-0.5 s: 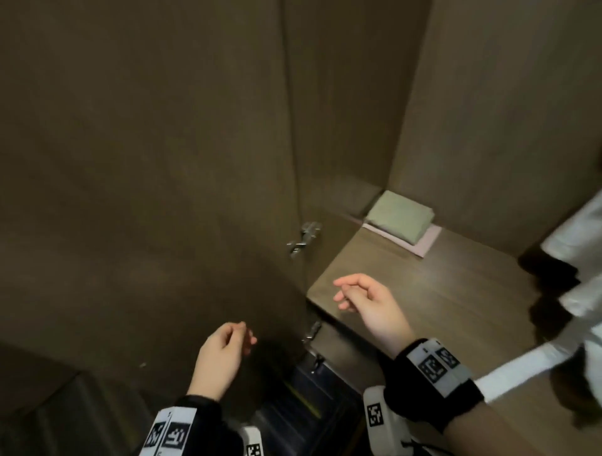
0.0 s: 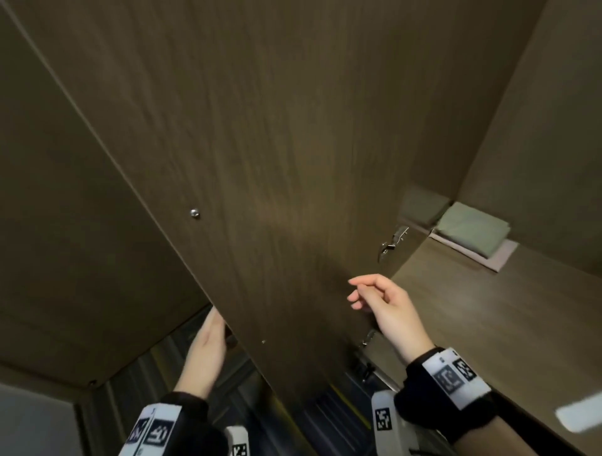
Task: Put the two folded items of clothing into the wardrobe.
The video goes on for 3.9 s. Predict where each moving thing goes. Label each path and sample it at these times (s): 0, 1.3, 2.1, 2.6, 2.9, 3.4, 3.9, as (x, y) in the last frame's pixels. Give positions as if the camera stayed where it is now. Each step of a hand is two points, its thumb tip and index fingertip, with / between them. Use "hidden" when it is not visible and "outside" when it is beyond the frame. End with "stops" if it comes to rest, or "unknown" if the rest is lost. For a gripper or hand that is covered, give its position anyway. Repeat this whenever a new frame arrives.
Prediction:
brown wooden wardrobe door with black handle: (254, 169) (532, 269) (532, 269) (532, 269) outside outside outside
left hand: (219, 302)/(241, 294) outside outside outside outside outside outside

